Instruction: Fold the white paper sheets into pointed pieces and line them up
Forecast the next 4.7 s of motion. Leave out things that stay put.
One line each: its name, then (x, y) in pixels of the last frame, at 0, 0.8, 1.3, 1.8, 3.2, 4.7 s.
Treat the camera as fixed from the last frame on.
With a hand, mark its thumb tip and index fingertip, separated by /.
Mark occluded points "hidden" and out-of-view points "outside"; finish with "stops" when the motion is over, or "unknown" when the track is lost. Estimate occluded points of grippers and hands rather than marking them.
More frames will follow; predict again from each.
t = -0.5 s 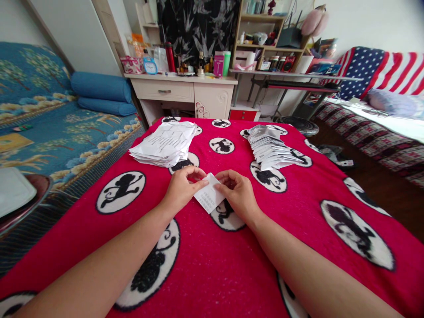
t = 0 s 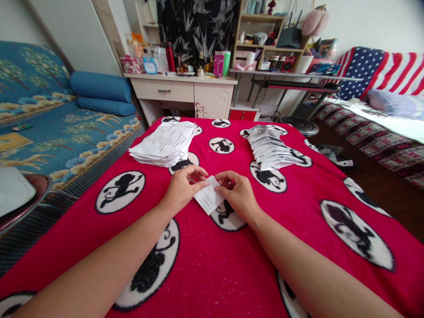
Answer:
folded white paper: (209, 196) (208, 198) (207, 198) (205, 198) (216, 173) (214, 198)
left hand: (210, 183)/(207, 175) (200, 194)/(204, 193) (192, 199)/(199, 203) (197, 195)/(202, 195) (224, 190)/(222, 193) (211, 190)/(213, 190)
right hand: (216, 188)/(214, 180) (219, 195)/(214, 194) (223, 201)/(212, 204) (211, 202)/(215, 200) (215, 171)/(223, 183) (225, 191)/(220, 189)

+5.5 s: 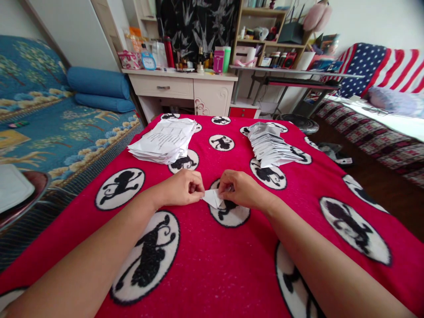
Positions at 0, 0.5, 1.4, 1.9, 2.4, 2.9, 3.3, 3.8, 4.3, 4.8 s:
folded white paper: (213, 197) (214, 194) (214, 177) (209, 178) (207, 178) (201, 177) (211, 171) (210, 168) (209, 169) (204, 171)
left hand: (201, 195)/(203, 197) (201, 193)/(198, 192) (216, 182)/(214, 182) (211, 177)/(209, 185) (204, 166)/(205, 172) (189, 155)/(191, 159) (182, 152)/(185, 155) (212, 173)/(211, 156) (208, 173)/(210, 155) (203, 175)/(208, 159)
right hand: (224, 194)/(221, 194) (221, 192)/(221, 191) (223, 172)/(221, 179) (212, 179)/(218, 189) (214, 177)/(217, 188) (208, 181)/(210, 187) (217, 178)/(218, 183) (218, 176)/(213, 180) (216, 177)/(211, 182) (209, 178)/(206, 184)

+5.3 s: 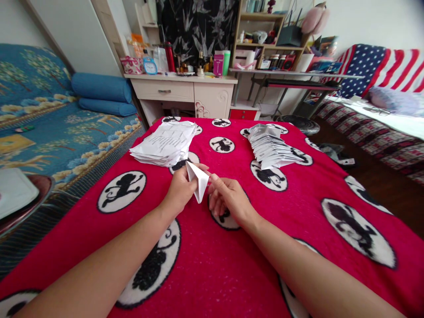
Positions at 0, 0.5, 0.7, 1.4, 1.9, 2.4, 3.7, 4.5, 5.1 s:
folded white paper: (199, 180) (214, 188) (221, 181) (210, 181) (214, 194) (211, 177) (212, 182) (213, 181) (211, 174)
left hand: (206, 178)/(206, 169) (212, 183)/(214, 172) (218, 186)/(219, 167) (213, 180)/(205, 168) (219, 189)/(214, 172) (207, 173)/(204, 171) (210, 179)/(213, 178) (209, 179)/(212, 178) (190, 172)/(199, 173)
right hand: (210, 176)/(210, 193) (220, 185)/(216, 181) (224, 183)/(225, 183) (213, 178)/(217, 183) (213, 181)/(215, 187) (217, 177)/(219, 182) (214, 180)/(214, 180) (218, 181)/(213, 179) (233, 173)/(226, 171)

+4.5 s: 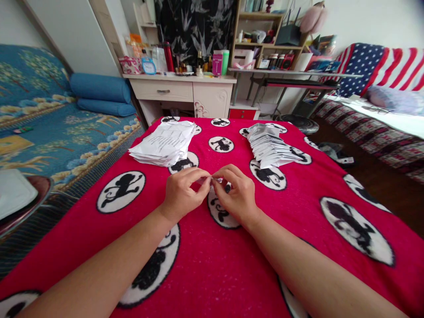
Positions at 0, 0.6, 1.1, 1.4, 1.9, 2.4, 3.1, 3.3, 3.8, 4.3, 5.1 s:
folded white paper: (212, 180) (210, 174) (212, 175) (214, 180) (211, 185) (211, 183) (217, 166) (219, 168) (222, 177) (216, 172) (211, 179)
left hand: (208, 179)/(211, 178) (189, 172)/(198, 173) (206, 178)/(203, 179) (208, 182)/(208, 178) (207, 186)/(207, 186) (202, 184)/(206, 183) (217, 179)/(212, 184) (218, 181)/(212, 189) (221, 187)/(215, 194) (201, 175)/(204, 172) (205, 180)/(208, 174)
right hand: (217, 180)/(212, 179) (232, 173)/(225, 170) (225, 171)/(224, 169) (214, 186)/(215, 173) (216, 186)/(214, 186) (223, 184)/(219, 184) (211, 179)/(216, 182) (210, 180)/(212, 186) (223, 168)/(225, 189) (233, 174)/(228, 169) (223, 177)/(218, 171)

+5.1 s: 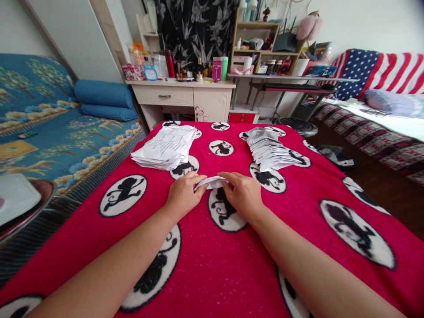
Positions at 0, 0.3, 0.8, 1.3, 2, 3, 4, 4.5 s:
folded white paper: (211, 182) (211, 183) (258, 180) (275, 171) (270, 160) (277, 163) stops
white printed paper sheet: (167, 143) (167, 143) (167, 143) (167, 143) (167, 143) (168, 143) (221, 194) (229, 201)
left hand: (205, 183)/(208, 177) (204, 180)/(208, 178) (213, 184)/(212, 181) (211, 182)/(212, 183) (204, 176)/(208, 175) (168, 147)/(168, 143) unknown
right hand: (224, 180)/(218, 174) (220, 182)/(216, 171) (266, 181)/(267, 183) (282, 173)/(286, 177) (276, 165)/(276, 160) (238, 178)/(237, 179) (255, 163)/(245, 171) (245, 175)/(237, 171)

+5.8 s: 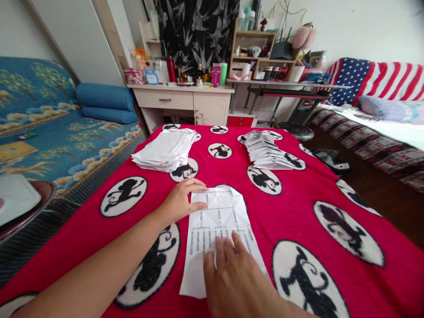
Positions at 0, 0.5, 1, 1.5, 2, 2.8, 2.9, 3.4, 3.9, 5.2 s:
white printed paper sheet: (217, 231) (217, 204) (217, 196) (208, 186) (218, 201) (212, 187) (211, 185) (205, 209) (211, 215) (218, 200)
left hand: (208, 204)/(209, 191) (192, 177)/(202, 177) (193, 176)/(193, 167) (202, 187)/(202, 188) (203, 187)/(207, 177) (209, 198)/(203, 199) (206, 196)/(202, 193) (202, 191)/(203, 194) (209, 205)/(210, 193) (212, 211)/(215, 205)
right hand: (206, 280)/(205, 259) (227, 203)/(228, 179) (231, 193)/(236, 194) (212, 197)/(215, 191) (230, 183)/(233, 174) (215, 199)/(221, 200) (212, 208)/(219, 205) (218, 188)/(223, 170) (225, 199)/(220, 193) (228, 194)/(227, 189)

